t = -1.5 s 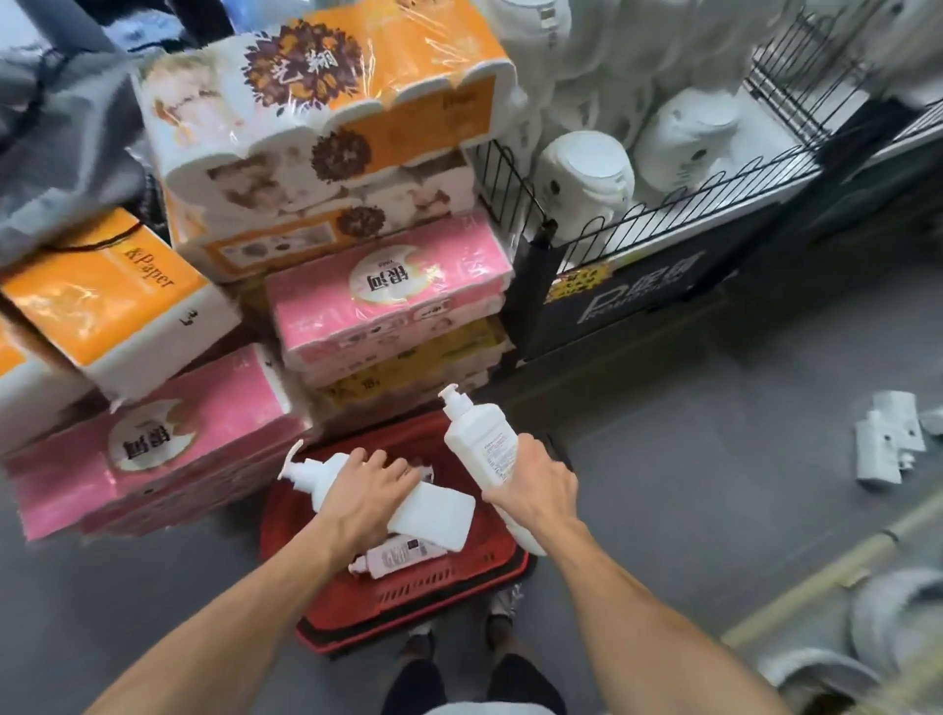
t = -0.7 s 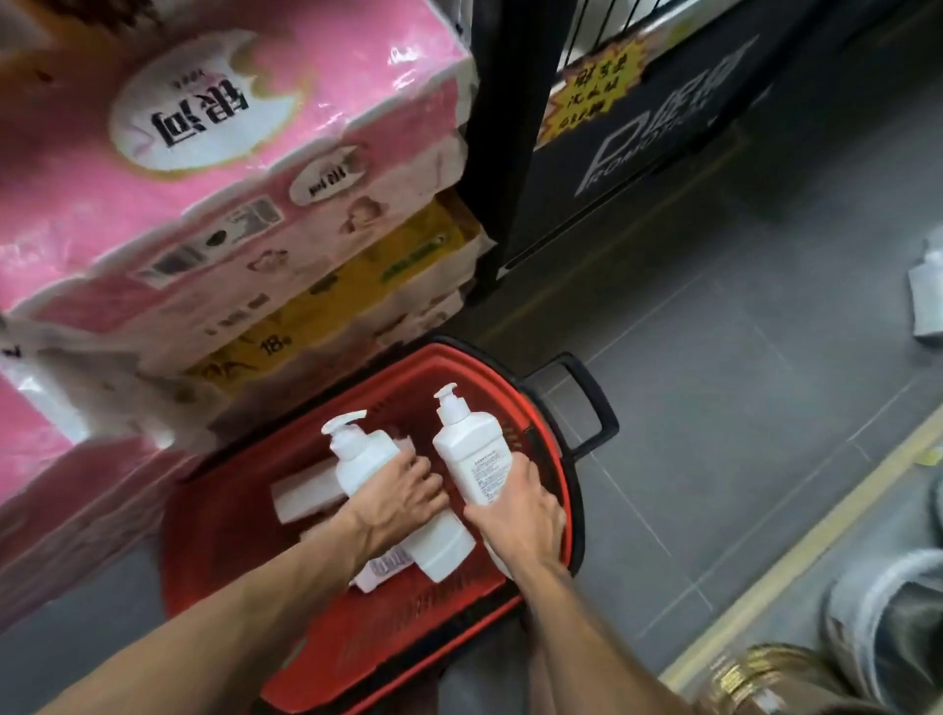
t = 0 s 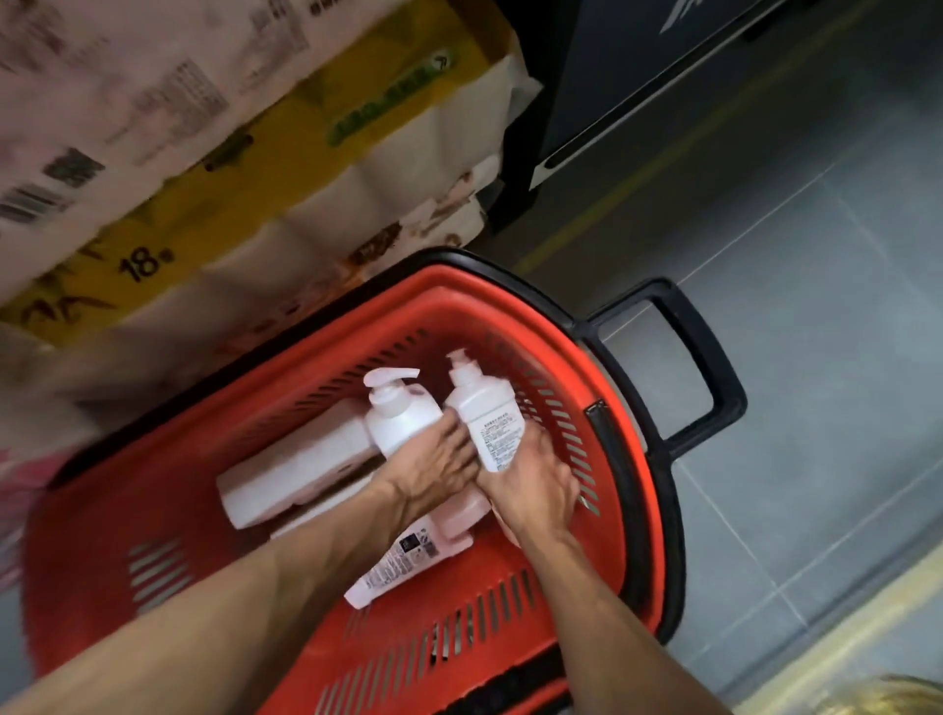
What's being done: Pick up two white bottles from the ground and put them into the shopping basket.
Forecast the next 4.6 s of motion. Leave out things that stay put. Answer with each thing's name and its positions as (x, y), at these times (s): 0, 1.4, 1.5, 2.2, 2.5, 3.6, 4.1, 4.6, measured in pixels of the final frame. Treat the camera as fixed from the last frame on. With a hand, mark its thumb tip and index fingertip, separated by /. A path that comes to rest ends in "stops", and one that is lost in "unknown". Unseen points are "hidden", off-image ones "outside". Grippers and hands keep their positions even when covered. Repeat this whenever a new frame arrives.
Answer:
white pump bottle: (424, 454) (494, 466) (494, 466) (494, 466) hidden hidden hidden hidden
white pump bottle: (497, 439) (478, 479) (478, 479) hidden hidden hidden hidden hidden
left hand: (460, 460)/(485, 440) (419, 509)/(449, 461) (407, 556)/(447, 492) unknown
right hand: (477, 463)/(523, 429) (526, 584)/(564, 508) (574, 651)/(617, 553) unknown

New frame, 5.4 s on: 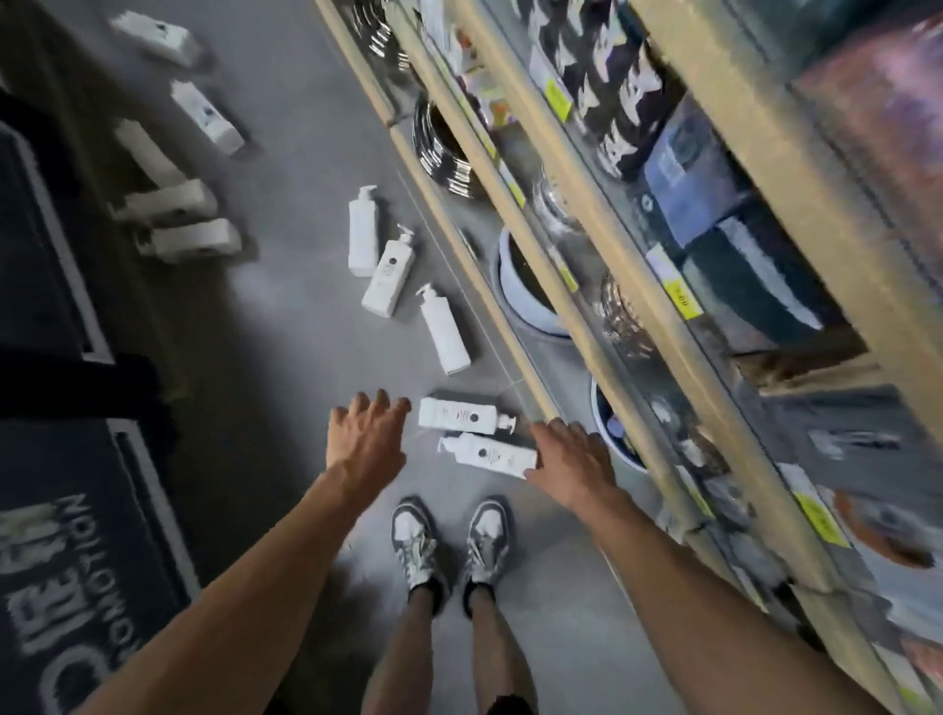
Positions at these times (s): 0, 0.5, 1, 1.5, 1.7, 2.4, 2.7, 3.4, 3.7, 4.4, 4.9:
white pump bottle: (461, 416) (461, 416) (460, 416) (433, 406) (402, 399) (223, 429) outside outside hidden hidden hidden
white pump bottle: (494, 456) (494, 456) (491, 456) (493, 452) (495, 442) (467, 376) (412, 395) (227, 499) (156, 714) outside outside
left hand: (394, 442)/(406, 400) (424, 427)/(433, 406) (455, 425)/(459, 403) (432, 416)/(431, 394) (405, 411)/(399, 387) (262, 456)/(214, 426) (68, 583)/outside outside outside unknown
right hand: (524, 469)/(531, 432) (502, 462)/(501, 437) (487, 476)/(488, 447) (490, 476)/(490, 445) (489, 458)/(493, 432) (458, 417)/(458, 339) (421, 461)/(389, 344) (275, 631)/(160, 493) outside outside outside

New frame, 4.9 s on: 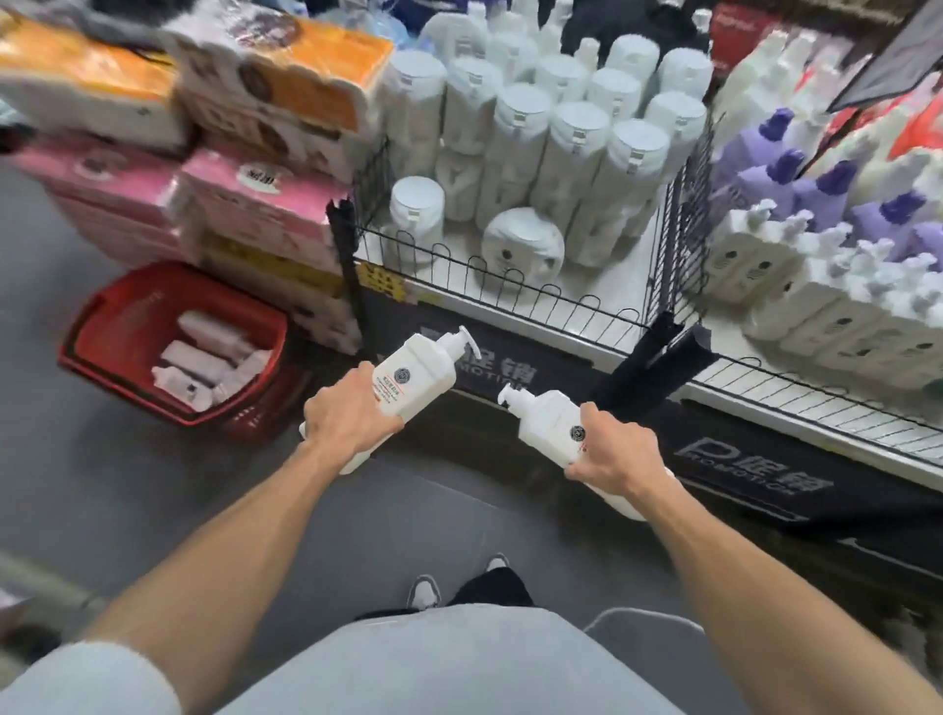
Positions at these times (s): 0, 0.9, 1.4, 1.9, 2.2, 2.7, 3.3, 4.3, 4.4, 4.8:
white pump bottle: (386, 397) (173, 421) (91, 413) (60, 375) (71, 354) (103, 327) (148, 356) (176, 373) stops
white pump bottle: (586, 448) (373, 308) (266, 302) (238, 286) (221, 268) (216, 282) (226, 324) (216, 358) (210, 355) (204, 356)
left hand: (399, 421)/(372, 390) (189, 399)/(131, 406) (84, 389)/(27, 395) (44, 344)/outside (53, 313)/(8, 316) (81, 293)/(46, 300) (136, 327)/(106, 339) (136, 335)/(130, 332) (140, 339)/(130, 338) (145, 351)/(130, 347)
right hand: (571, 468)/(590, 431) (356, 307)/(340, 275) (232, 297)/(221, 264) (188, 271)/(187, 243) (172, 247)/(173, 223) (164, 266)/(172, 241) (179, 309)/(193, 291) (177, 340)/(190, 329) (180, 333)/(189, 325) (179, 332)/(186, 321)

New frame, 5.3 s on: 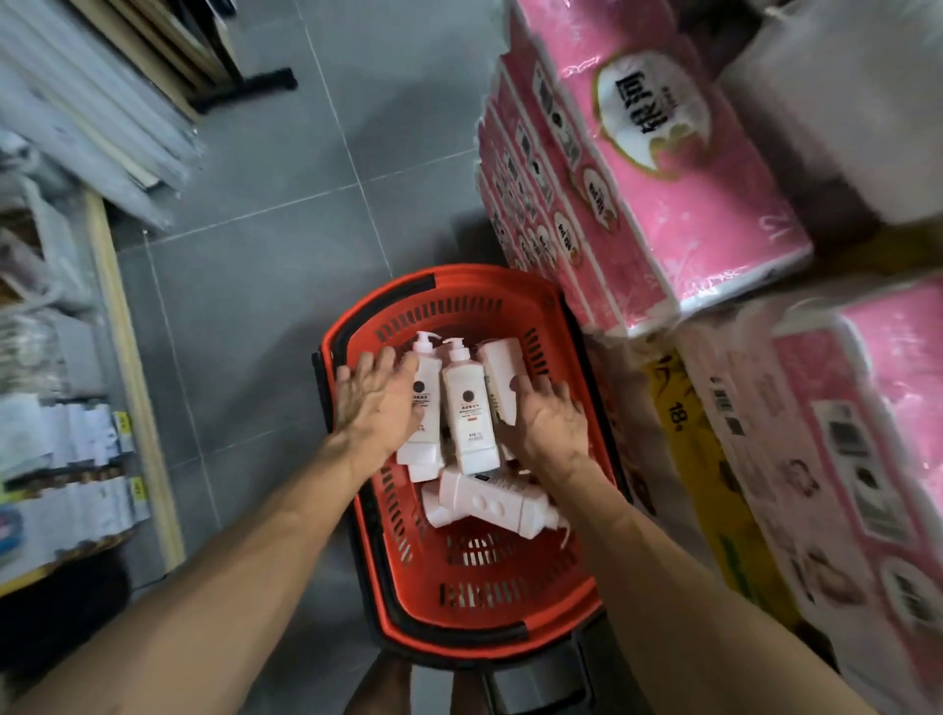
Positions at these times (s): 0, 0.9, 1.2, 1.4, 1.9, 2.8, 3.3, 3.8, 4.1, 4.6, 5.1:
left hand: (422, 404)/(411, 357) (453, 621)/(464, 500) (450, 664)/(479, 533) outside/(683, 649) unknown
right hand: (495, 423)/(517, 388) (616, 650)/(674, 563) outside outside unknown

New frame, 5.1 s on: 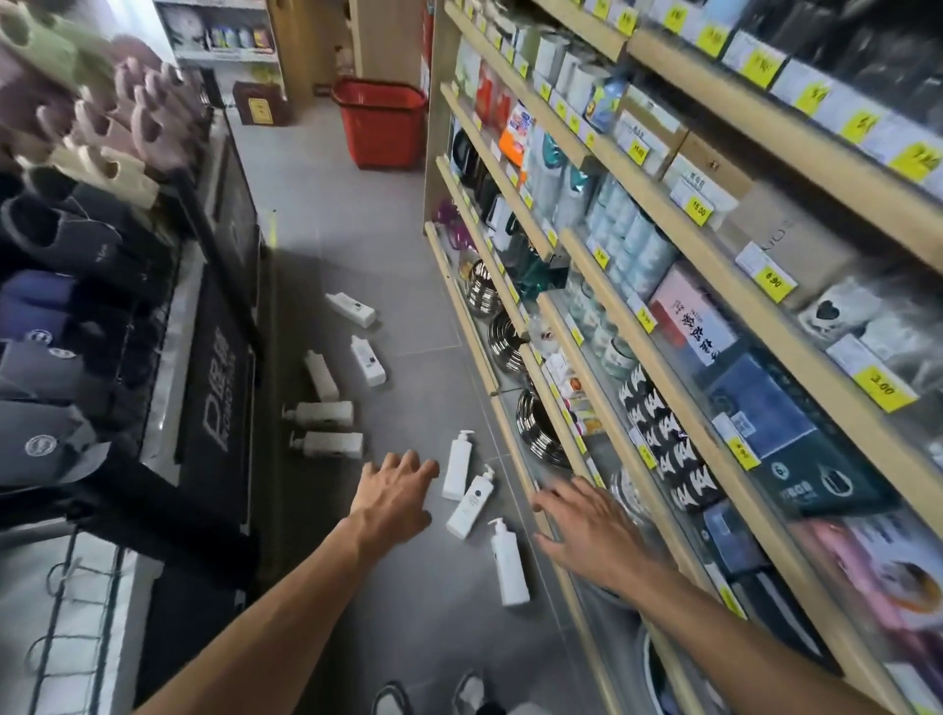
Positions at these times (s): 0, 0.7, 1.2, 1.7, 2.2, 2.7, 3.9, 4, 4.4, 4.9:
white pump bottle: (458, 466) (458, 466) (458, 466) (458, 466) (450, 466) (440, 471) (397, 444) (389, 438) (343, 389) (287, 401)
white pump bottle: (470, 504) (470, 504) (470, 504) (470, 504) (467, 503) (469, 506) (465, 449) (464, 440) (453, 380) (424, 375)
left hand: (427, 509)/(435, 464) (442, 448)/(446, 416) (441, 467)/(442, 447) (455, 468)/(449, 453) (460, 479)/(444, 456) (445, 483)/(434, 469) (409, 456)/(388, 439) (403, 447)/(379, 431) (366, 401)/(327, 386) (310, 412)/(259, 404)
right hand: (533, 536)/(535, 509) (529, 471)/(531, 460) (481, 479)/(486, 469) (473, 473)/(479, 465) (466, 491)/(486, 477) (455, 497)/(491, 491) (451, 451)/(473, 436) (449, 439)/(473, 422) (432, 384)/(463, 363) (400, 382)/(436, 361)

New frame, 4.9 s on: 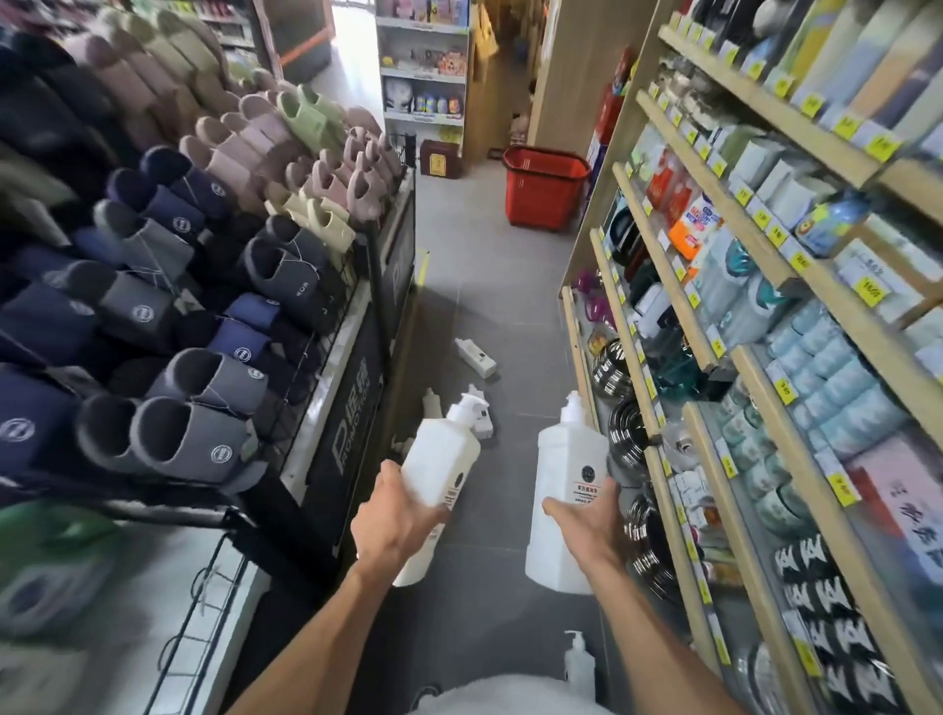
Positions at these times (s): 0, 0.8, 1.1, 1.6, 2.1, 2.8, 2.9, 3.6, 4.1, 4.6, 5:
white pump bottle: (427, 491) outside outside hidden hidden hidden hidden hidden hidden hidden hidden
white pump bottle: (567, 501) (532, 623) outside outside hidden hidden hidden hidden hidden hidden hidden
left hand: (448, 512)/(404, 488) outside outside unknown
right hand: (544, 507)/(583, 488) (481, 601)/(503, 539) outside/(411, 703) outside unknown

